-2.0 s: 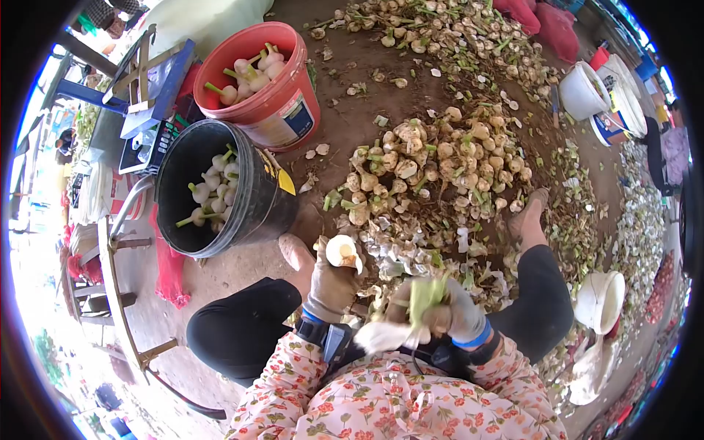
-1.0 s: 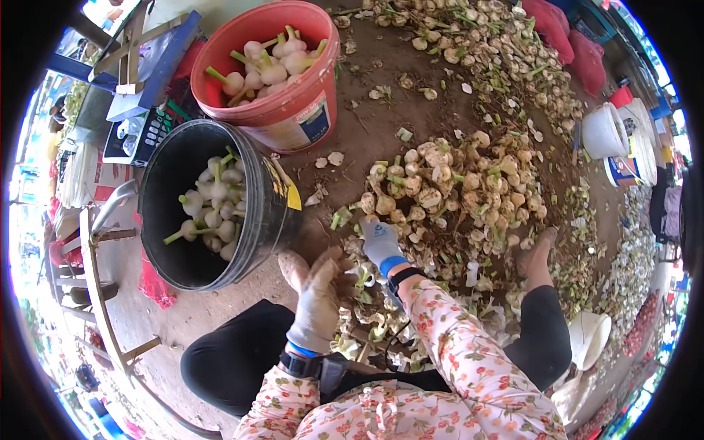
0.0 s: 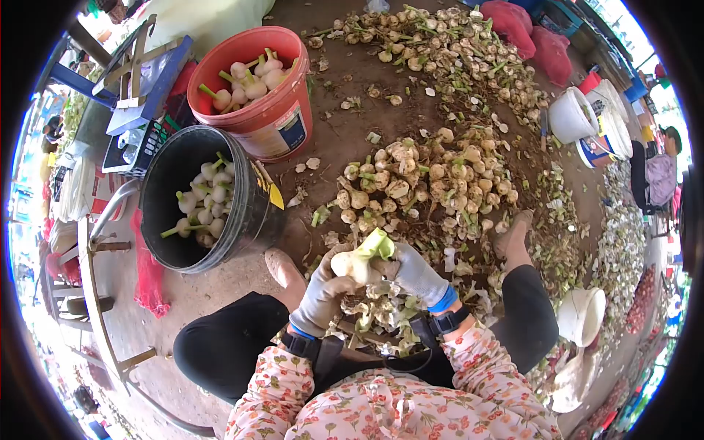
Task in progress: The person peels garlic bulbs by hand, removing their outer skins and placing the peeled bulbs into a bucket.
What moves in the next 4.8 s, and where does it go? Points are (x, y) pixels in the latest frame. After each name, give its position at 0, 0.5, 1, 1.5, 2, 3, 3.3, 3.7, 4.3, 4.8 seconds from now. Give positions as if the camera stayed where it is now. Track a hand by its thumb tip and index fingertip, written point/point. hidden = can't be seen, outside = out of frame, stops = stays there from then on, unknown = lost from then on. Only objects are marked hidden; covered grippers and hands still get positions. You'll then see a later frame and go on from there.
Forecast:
garlic bulb with green stem: (350, 264) (352, 262) (345, 279) (338, 266) (321, 263) (289, 66) stops
garlic bulb with green stem: hidden hidden hidden hidden hidden (365, 223) (349, 241) (355, 255) (357, 258) (339, 269)
left hand: (353, 281)/(353, 250) (353, 275)/(344, 249) (329, 264)/(359, 273) (308, 254)/(338, 253) (308, 258)/(331, 263) (332, 229)/(331, 220) (358, 256)/(347, 224) (369, 275)/(357, 238) (352, 265)/(340, 241) (316, 248)/(344, 252)
right hand: (373, 265)/(366, 254) (388, 269)/(384, 265) (394, 294)/(387, 281) (378, 303)/(378, 267) (358, 326)/(351, 322) (366, 223)/(369, 218) (363, 224)/(363, 225) (368, 248)/(364, 248) (388, 255)/(382, 253) (394, 281)/(379, 281)

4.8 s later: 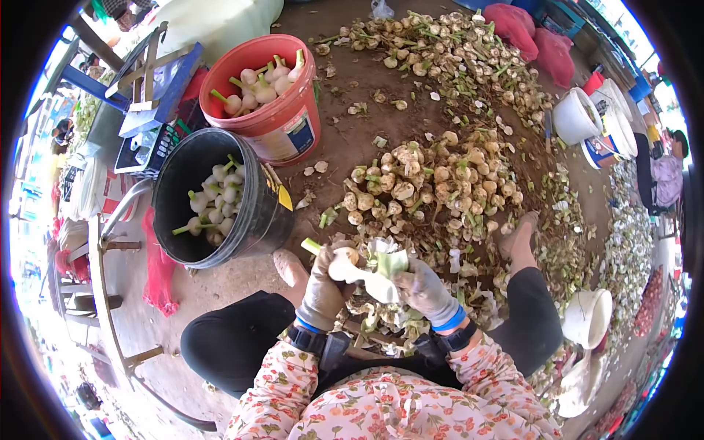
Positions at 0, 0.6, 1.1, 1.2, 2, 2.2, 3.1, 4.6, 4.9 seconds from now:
garlic bulb with green stem: (342, 263) (276, 124) hidden hidden hidden hidden hidden hidden hidden
garlic bulb with green stem: hidden hidden (407, 193) (402, 217) (381, 260) (374, 259) (367, 278) (326, 218) (267, 53)
left hand: (320, 243)/(347, 247) (250, 137)/(276, 128) (356, 228)/(363, 228) (366, 235)/(368, 232) (388, 276)/(382, 238) (355, 248)/(382, 243) (358, 260)/(377, 263) (302, 208)/(321, 208) (293, 148)/(314, 145)
right hand: (395, 274)/(381, 275) (408, 267)/(402, 257) (405, 213)/(401, 198) (398, 225)/(400, 211) (398, 254)/(393, 251) (398, 259)/(393, 247) (411, 263)/(396, 265) (406, 297)/(406, 288) (417, 182)/(426, 174)

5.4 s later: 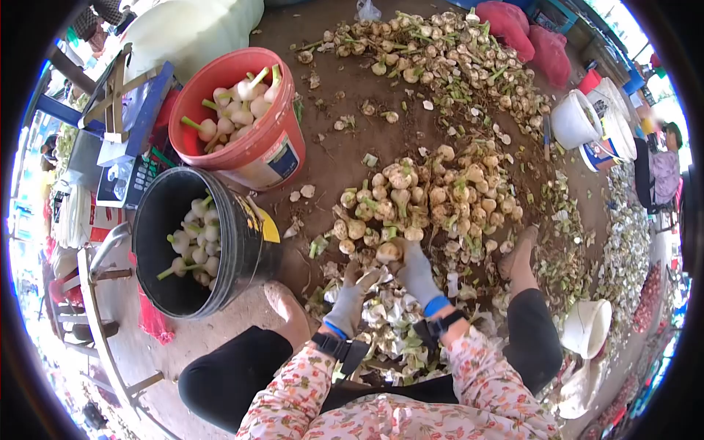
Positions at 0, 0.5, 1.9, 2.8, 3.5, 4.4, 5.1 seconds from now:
garlic bulb with green stem: (388, 253) (374, 287) (326, 282) (229, 79) stops
garlic bulb with green stem: hidden hidden hidden (376, 285) (376, 305) (368, 318) (350, 334)
left hand: (374, 274)/(360, 264) (391, 315)/(377, 279) (306, 283)/(340, 279) (388, 294)/(372, 270) (367, 322)/(384, 305) (378, 352)/(378, 316) (328, 365)/(369, 342)
right hand: (395, 263)/(394, 241) (383, 293)/(387, 291) (468, 338)/(429, 333) (390, 295)/(384, 270) (395, 311)/(390, 309) (406, 334)/(393, 327) (405, 342)/(394, 327)

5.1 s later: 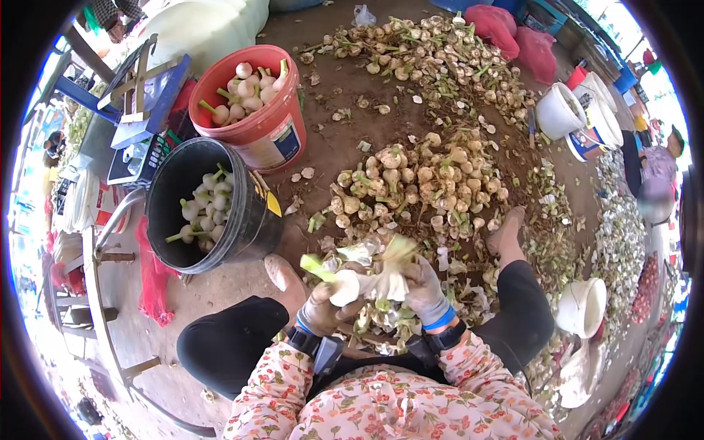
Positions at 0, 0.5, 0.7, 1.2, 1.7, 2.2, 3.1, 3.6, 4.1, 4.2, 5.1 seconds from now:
garlic bulb with green stem: (343, 287) (318, 255) (316, 248) (180, 219) stops
garlic bulb with green stem: hidden hidden hidden (376, 183) (342, 230) (354, 252) (343, 255) (352, 254) (347, 252) (348, 253) (352, 255)
left hand: (321, 289)/(359, 275) (298, 245)/(320, 241) (287, 239)/(300, 234) (304, 216)/(319, 217) (345, 236)/(333, 214) (362, 268)/(349, 234) (351, 267)/(345, 238) (354, 272)/(345, 232) (361, 266)/(343, 236) (362, 266)/(344, 239) (363, 271)/(352, 240)
right hand: (392, 275)/(382, 264) (373, 304)/(367, 297) (396, 252)/(384, 251) (375, 195)/(378, 180) (352, 239)/(353, 220) (365, 243)/(362, 242) (386, 248)/(377, 245) (372, 255)/(373, 254) (371, 254)/(374, 246) (372, 251)/(373, 246) (382, 248)/(383, 245)

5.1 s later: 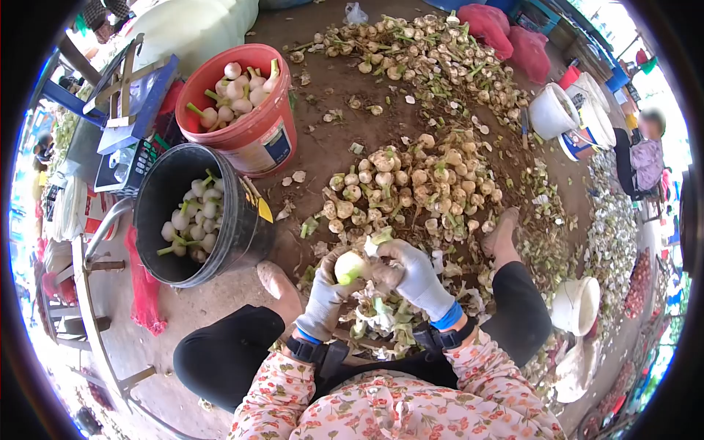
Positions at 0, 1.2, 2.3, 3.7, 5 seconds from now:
garlic bulb with green stem: (351, 267) (327, 283) (337, 275) (323, 271) hidden
bunch of unpeeled garlic bulbs: (370, 188) (370, 188) (370, 188) (370, 188) (398, 171)
left hand: (363, 283)/(350, 251) (315, 257)/(344, 260) (328, 257)/(333, 256) (319, 262)/(334, 260) (387, 152)/(381, 148)
right hand: (382, 260)/(383, 257) (363, 297)/(364, 291) (353, 286)/(341, 271) (349, 269)/(348, 267) (414, 148)/(416, 138)

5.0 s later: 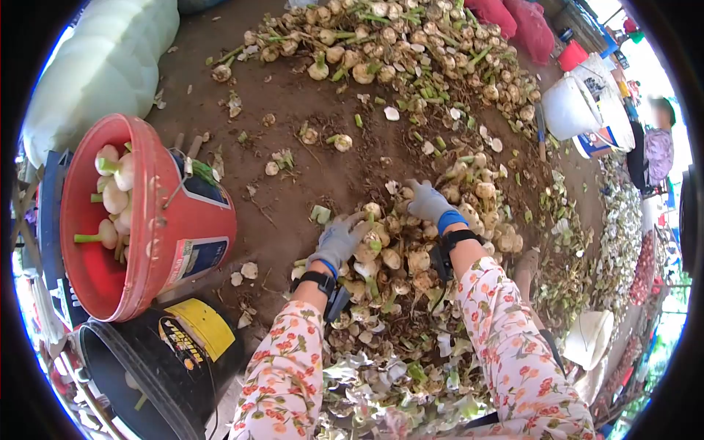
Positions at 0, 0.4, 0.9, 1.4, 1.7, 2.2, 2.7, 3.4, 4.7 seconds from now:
bunch of unpeeled garlic bulbs: (385, 236) (370, 315) (346, 348) stops
garlic bulb with green stem: hidden hidden outside outside outside outside outside (121, 432) hidden
garlic bulb with green stem: hidden hidden hidden hidden hidden (376, 415) (376, 415) (376, 415) outside
left hand: (367, 226)/(356, 213) (376, 327)/(369, 310) outside/(385, 433) outside outside outside outside unknown
right hand: (407, 204)/(408, 183) (380, 291)/(370, 274) outside/(415, 431) outside outside outside outside (401, 419)/(399, 404) outside

